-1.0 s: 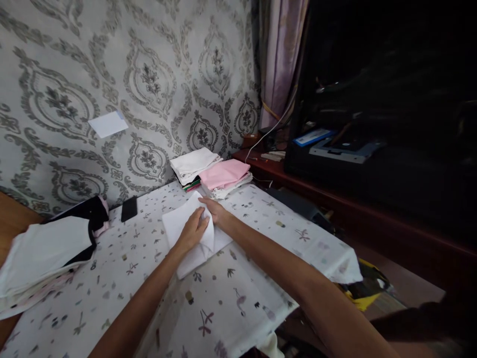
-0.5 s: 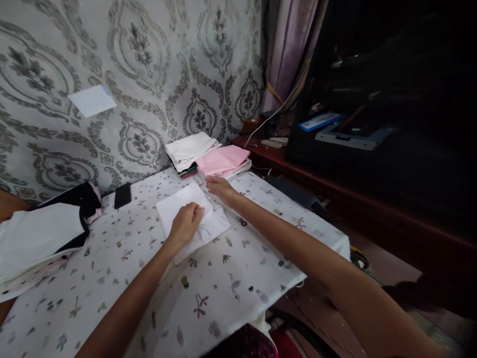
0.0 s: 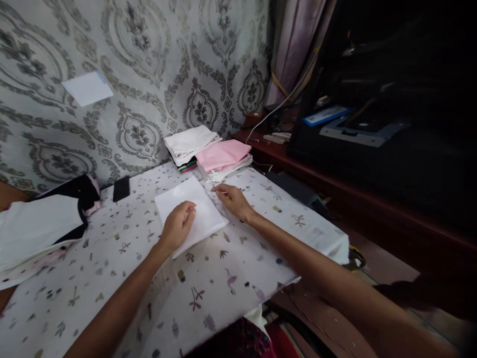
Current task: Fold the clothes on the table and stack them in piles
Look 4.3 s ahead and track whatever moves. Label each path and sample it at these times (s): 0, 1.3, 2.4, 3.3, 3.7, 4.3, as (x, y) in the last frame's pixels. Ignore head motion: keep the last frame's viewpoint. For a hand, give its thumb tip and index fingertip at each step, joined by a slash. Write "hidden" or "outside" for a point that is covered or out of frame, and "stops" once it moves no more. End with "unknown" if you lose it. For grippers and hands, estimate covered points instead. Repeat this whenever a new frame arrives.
plain white garment: (191, 215) (192, 217) (190, 216) (175, 233) (175, 233) (187, 155)
left hand: (197, 211)/(199, 208) (161, 194)/(160, 195) (174, 256)/(172, 252) (128, 237)/(128, 238) (153, 244)/(152, 239) (161, 154)/(158, 142)
right hand: (217, 193)/(210, 193) (182, 199)/(181, 193) (183, 197)/(183, 194) (191, 203)/(195, 200) (172, 199)/(178, 195) (198, 128)/(197, 126)

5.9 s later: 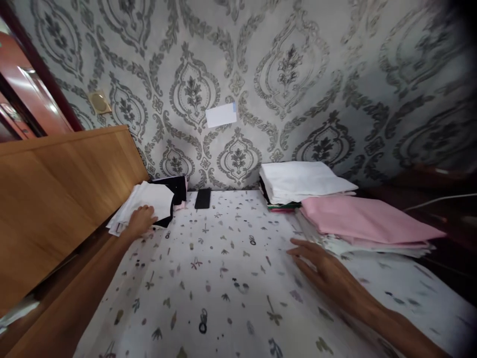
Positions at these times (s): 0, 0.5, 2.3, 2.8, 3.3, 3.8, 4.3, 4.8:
white T-shirt with black sleeves: (151, 202) (149, 203) (251, 294) (228, 319) (218, 320) (211, 321) (205, 314) (205, 293)
left hand: (156, 216)/(155, 214) (154, 218)/(154, 215) (179, 245)/(184, 244) (117, 235)/(124, 229) (140, 227)/(143, 228) (151, 254)/(158, 249) (153, 245)/(159, 245) (153, 231)/(156, 234)
right hand: (294, 257)/(286, 252) (230, 286)/(224, 279) unknown

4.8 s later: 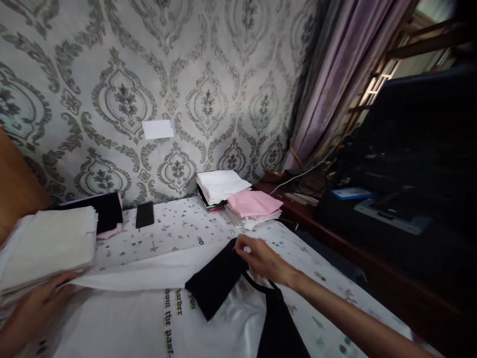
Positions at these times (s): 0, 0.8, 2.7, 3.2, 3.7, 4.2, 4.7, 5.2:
white T-shirt with black sleeves: (168, 316) (163, 313) (162, 343) outside outside outside (186, 344) (185, 345)
left hand: (72, 279)/(78, 282) (85, 242)/(80, 252) unknown
right hand: (236, 251)/(239, 255) (214, 219)/(210, 218) outside outside outside outside outside outside

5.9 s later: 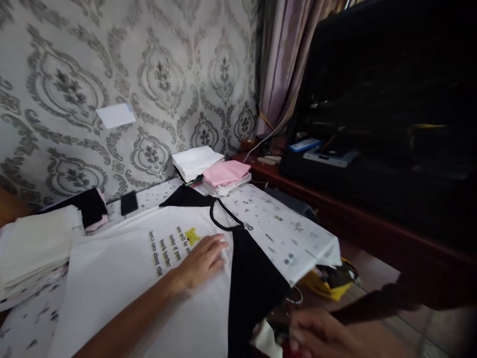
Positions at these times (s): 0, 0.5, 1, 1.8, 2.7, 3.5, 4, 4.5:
white T-shirt with black sleeves: (153, 283) (157, 272) (159, 265) (162, 274) (166, 271) (161, 283) (157, 285) (163, 272)
left hand: (223, 259)/(229, 246) (193, 197)/(198, 195) (195, 189)/(197, 186) (163, 220)/(166, 212) (136, 232)/(138, 223) (111, 288)/(111, 270) (82, 308)/(89, 288) (104, 235)/(112, 230)

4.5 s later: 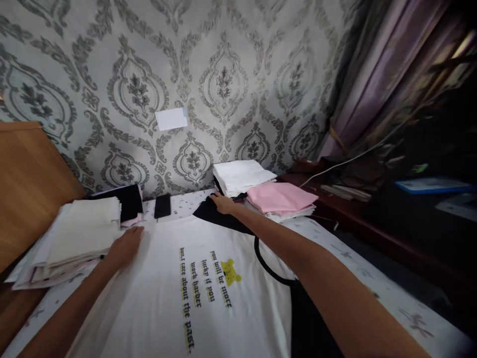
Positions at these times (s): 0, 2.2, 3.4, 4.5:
white T-shirt with black sleeves: (186, 303) outside (186, 324) outside
left hand: (135, 238)/(143, 233) (100, 273)/(100, 271) (130, 271)/(127, 256) (152, 338)/(163, 303)
right hand: (219, 205)/(209, 197) (249, 232)/(250, 227) (231, 234)/(235, 222) (286, 314)/(273, 305)

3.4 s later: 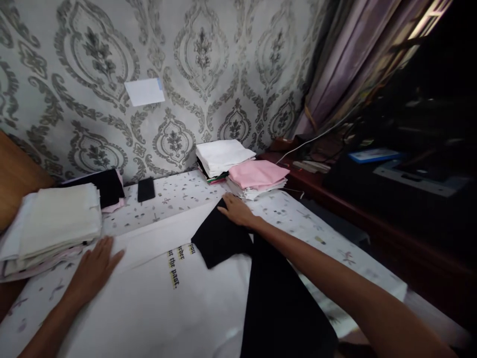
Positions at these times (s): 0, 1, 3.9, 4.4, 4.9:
white T-shirt with black sleeves: (177, 288) (174, 315) (167, 256) (169, 257) (180, 259)
left hand: (119, 253)/(115, 240) (146, 302)/(154, 274) unknown
right hand: (216, 211)/(219, 199) (259, 266)/(250, 261) (273, 235)/(272, 241) (276, 242)/(273, 236) (288, 229)/(280, 229)

